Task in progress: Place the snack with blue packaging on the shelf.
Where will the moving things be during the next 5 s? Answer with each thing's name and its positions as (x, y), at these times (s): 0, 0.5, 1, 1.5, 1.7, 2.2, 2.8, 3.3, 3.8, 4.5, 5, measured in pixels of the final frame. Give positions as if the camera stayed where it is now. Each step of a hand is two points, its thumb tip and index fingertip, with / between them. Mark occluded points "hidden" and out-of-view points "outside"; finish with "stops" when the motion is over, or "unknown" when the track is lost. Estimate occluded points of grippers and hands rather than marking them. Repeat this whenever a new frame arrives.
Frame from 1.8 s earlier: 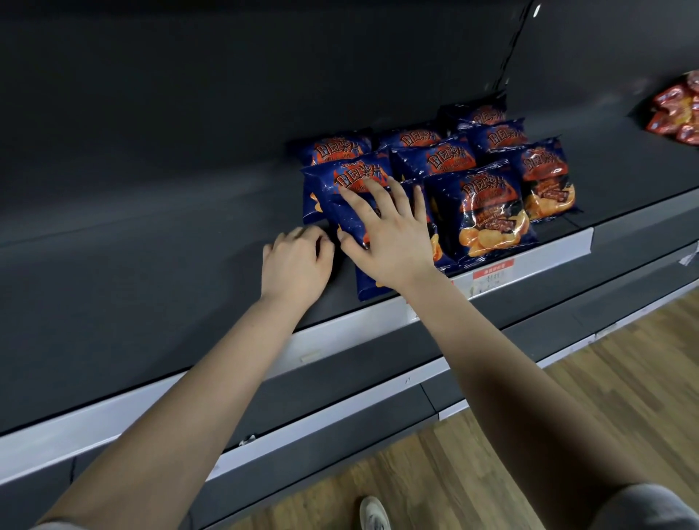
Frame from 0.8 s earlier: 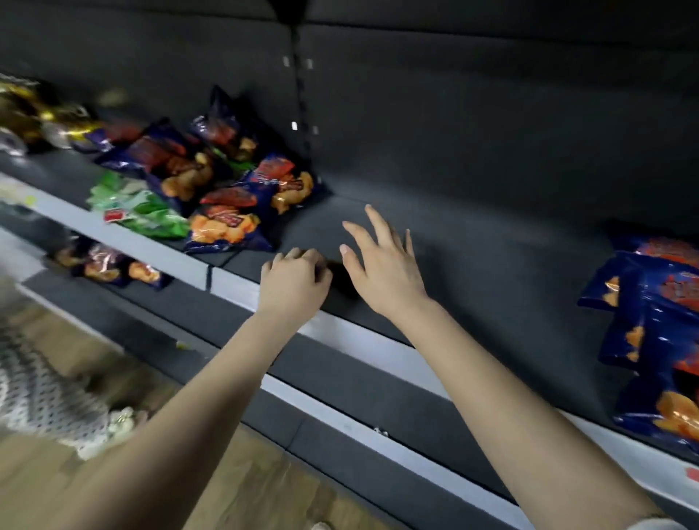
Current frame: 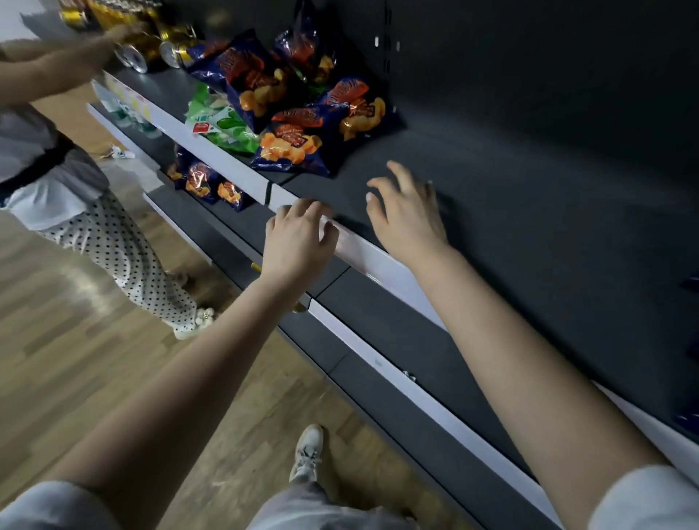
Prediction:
blue chip bag: (253, 80) (253, 80) (253, 80) (251, 92) (248, 75) (330, 70) (542, 233) (634, 250) (641, 210) (654, 209) (662, 210)
left hand: (327, 222)/(330, 211) (301, 151)/(306, 143) (193, 95)/(205, 92) (192, 120)/(205, 118) (203, 123)/(217, 121) (310, 80)/(309, 60) (522, 201)/(539, 196) (554, 208)/(569, 181) (543, 223)/(552, 201) stops
right hand: (372, 194)/(374, 184) (321, 127)/(329, 116) (209, 79)/(237, 20) (232, 116)/(241, 58) (226, 97)/(239, 28) (303, 100)/(334, 20) (477, 230)/(620, 187) (586, 250)/outside (604, 202)/outside (622, 198)/outside (589, 202)/outside

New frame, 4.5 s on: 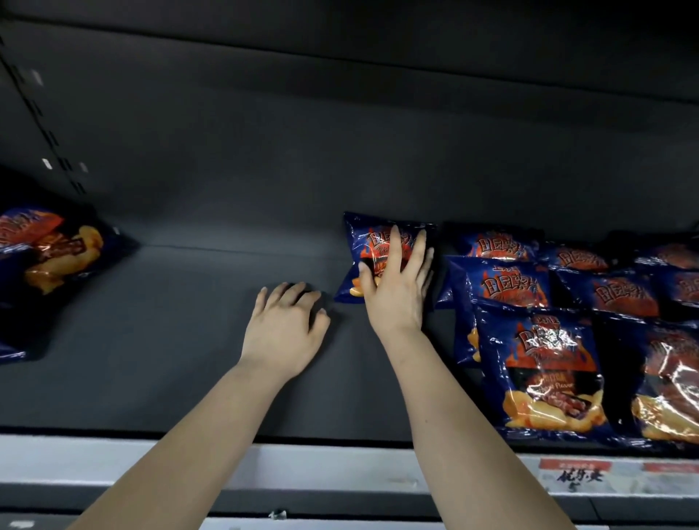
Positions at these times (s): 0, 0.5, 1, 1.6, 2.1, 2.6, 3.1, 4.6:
blue chip bag: outside outside outside outside outside outside outside (128, 284)
left hand: (322, 304)/(321, 283) (321, 303)/(319, 282) (320, 304)/(318, 283) (319, 304)/(317, 285) (317, 307)/(317, 288) (165, 291)/(165, 268) outside outside
right hand: (363, 263)/(397, 227) (344, 272)/(395, 228) (343, 274)/(363, 227) (346, 275)/(363, 227) (332, 263)/(346, 216) (191, 256)/(198, 219) outside (91, 313)/(89, 265)

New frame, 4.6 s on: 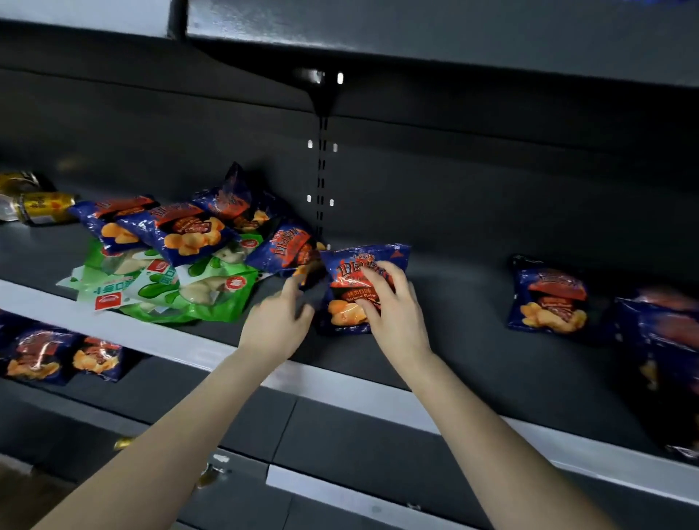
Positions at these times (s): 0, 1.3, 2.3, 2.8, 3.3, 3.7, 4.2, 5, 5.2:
blue chip bag: (360, 286) (571, 328) (568, 326) (564, 315) stops
blue chip bag: (289, 251) (289, 251) (289, 251) (289, 251) (289, 251) (289, 251) (278, 254) (310, 273) (372, 263)
left hand: (306, 301)/(302, 270) (473, 338)/(468, 322) (471, 339)/(468, 326) (420, 316)/(417, 300) (262, 296)/(257, 278) (239, 288)/(232, 280) (240, 287)/(239, 280) (284, 285)/(276, 287) (342, 287)/(337, 284)
right hand: (361, 301)/(365, 269) (576, 337)/(561, 305) (516, 335)/(542, 291) (445, 300)/(452, 262) (288, 271)/(292, 235) (272, 270)/(304, 224) (260, 278)/(288, 228) (296, 296)/(324, 244) (357, 285)/(390, 241)

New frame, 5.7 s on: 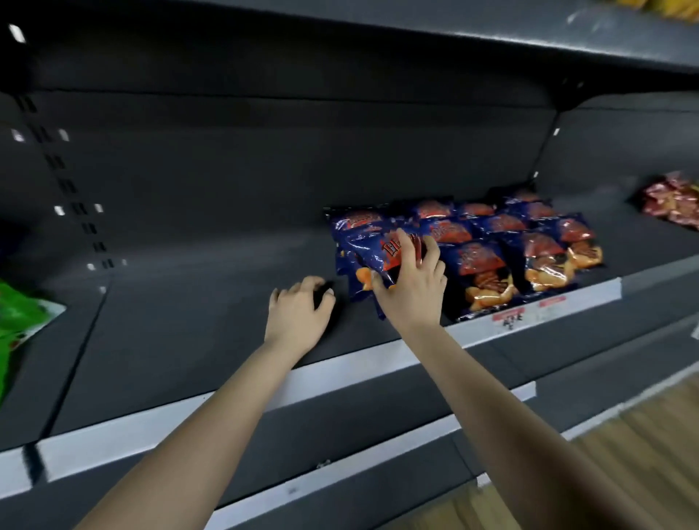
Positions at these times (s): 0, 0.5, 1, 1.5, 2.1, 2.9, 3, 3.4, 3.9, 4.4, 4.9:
blue chip bag: (395, 260) (398, 279) (398, 281) (397, 279) (407, 284) stops
blue chip bag: outside outside outside outside outside outside outside outside outside (4, 313) (182, 277)
left hand: (326, 291)/(322, 285) (330, 298)/(327, 295) (331, 298)/(327, 295) (330, 301)/(329, 301) (154, 326)/(158, 318) outside outside outside outside outside (166, 290)/(137, 268)
right hand: (371, 272)/(399, 233) (370, 281)/(408, 250) (359, 296)/(401, 247) (362, 288)/(401, 242) (205, 299)/(216, 262) outside outside outside outside (54, 328)/(62, 311) (186, 328)/(200, 291)

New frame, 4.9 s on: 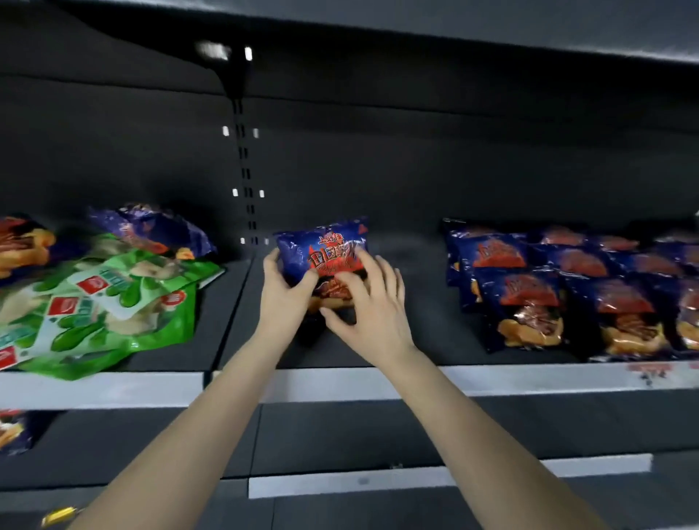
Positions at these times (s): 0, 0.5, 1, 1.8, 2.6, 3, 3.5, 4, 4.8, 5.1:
blue chip bag: (325, 262) (416, 280) (411, 270) (412, 251) (415, 251) (416, 255) stops
left hand: (312, 271)/(292, 248) (384, 268)/(401, 264) (359, 290)/(349, 272) (352, 287)/(349, 272) (352, 288)/(348, 276) (348, 291)/(345, 284) (327, 304)/(325, 288) (319, 304)/(322, 291) (293, 287)/(294, 270) (187, 295)/(179, 271)
right hand: (325, 307)/(338, 277) (389, 292)/(441, 247) (394, 279)/(424, 236) (400, 254)/(422, 228) (388, 258)/(423, 225) (348, 272)/(352, 239) (386, 283)/(393, 250) (390, 282)/(397, 247) (312, 258)/(315, 226) (221, 259)/(223, 230)

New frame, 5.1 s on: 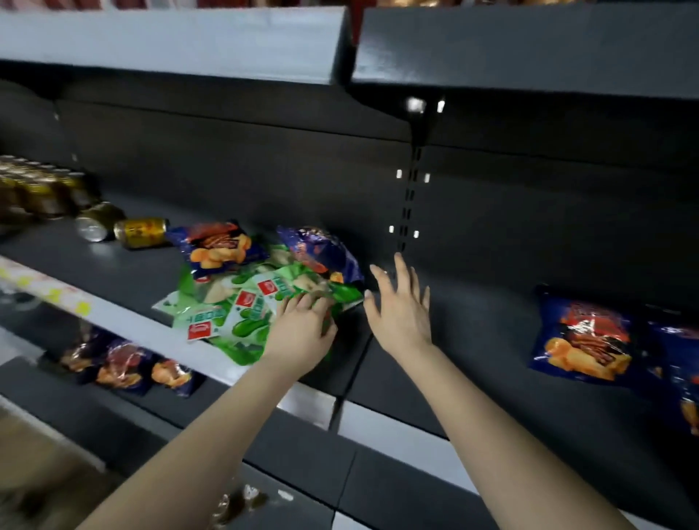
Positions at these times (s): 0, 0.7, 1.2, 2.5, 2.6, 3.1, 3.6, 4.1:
blue chip bag: (320, 254) (298, 264) (313, 279) (405, 318) (416, 319) (419, 323) (500, 348) (603, 388)
left hand: (333, 317)/(330, 293) (303, 317)/(290, 287) (303, 320)/(290, 290) (303, 324)/(290, 294) (303, 323)/(291, 293) (303, 323)/(289, 293) (386, 330)/(374, 301) (521, 373)/(524, 360)
right hand: (368, 291)/(375, 264) (296, 280)/(311, 244) (327, 313)/(320, 271) (378, 311)/(398, 273) (377, 316)/(402, 287) (366, 334)/(389, 306) (461, 363)/(484, 347) (555, 404)/(571, 354)

